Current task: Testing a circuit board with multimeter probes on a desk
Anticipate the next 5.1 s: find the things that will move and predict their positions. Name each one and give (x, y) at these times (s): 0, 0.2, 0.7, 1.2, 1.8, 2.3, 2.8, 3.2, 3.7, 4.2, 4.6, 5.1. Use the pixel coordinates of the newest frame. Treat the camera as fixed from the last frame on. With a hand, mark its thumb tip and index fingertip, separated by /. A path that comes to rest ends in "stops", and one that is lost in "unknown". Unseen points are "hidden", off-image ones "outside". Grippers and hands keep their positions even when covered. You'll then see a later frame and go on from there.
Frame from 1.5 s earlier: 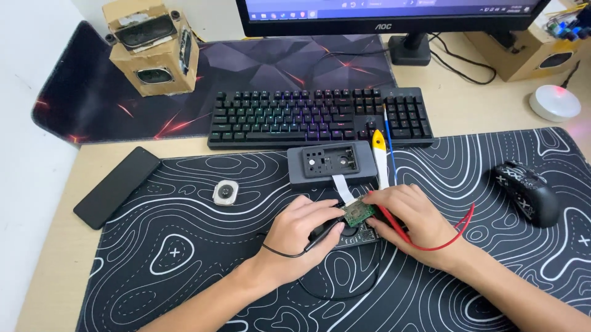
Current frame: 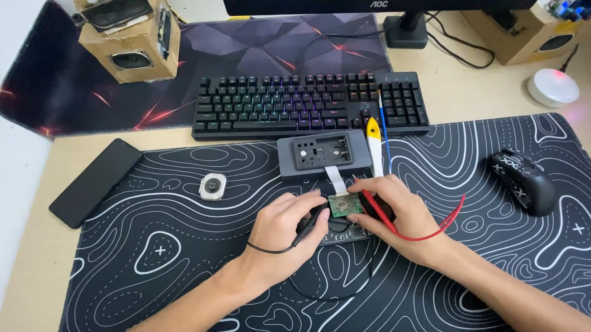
red multimeter probe: (377, 209) (377, 210) (395, 215) (377, 208) (378, 209) (391, 205) (546, 158) (533, 156) (533, 156) (535, 156) (448, 208) (390, 201)
black multimeter probe: (307, 227) (310, 228) (310, 229) (310, 229) (308, 230) (312, 234) stops
left hand: (325, 214)/(327, 201) (329, 218)/(332, 203) (331, 217)/(335, 204) (331, 218)/(335, 206) (329, 217)/(332, 209) (334, 220)/(337, 207) stops
right hand: (352, 219)/(350, 190) (353, 219)/(350, 191) (374, 207)/(362, 189) (353, 217)/(354, 186) (353, 218)/(355, 188) (366, 206)/(366, 181) (515, 166)/(524, 151) (497, 179)/(520, 147) (498, 178)/(522, 148) (493, 173)/(526, 141) (440, 222)/(445, 239) (375, 213)/(367, 206)

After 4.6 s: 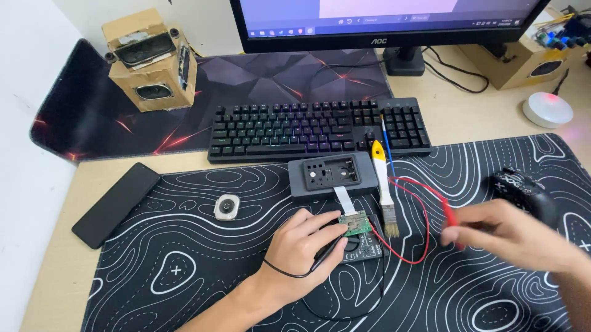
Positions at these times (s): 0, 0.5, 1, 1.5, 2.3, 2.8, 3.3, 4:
red multimeter probe: (452, 224) (396, 218) (394, 220) (390, 222) (393, 218) (392, 219) stops
black multimeter probe: (324, 255) (324, 254) (322, 253) (321, 250) (319, 247) (319, 248) (317, 247) (298, 243)
left hand: (344, 241)/(346, 227) (345, 240)/(347, 227) (344, 240)/(347, 226) (342, 239)/(346, 225) (341, 238)/(346, 225) (343, 240)/(348, 227) (341, 239)/(345, 225) (316, 220)/(327, 221)
right hand: (446, 238)/(452, 256) (382, 230)/(374, 223) (375, 229)/(370, 222) (374, 232)/(366, 222) (375, 224)/(368, 213) (375, 226)/(368, 217) stops

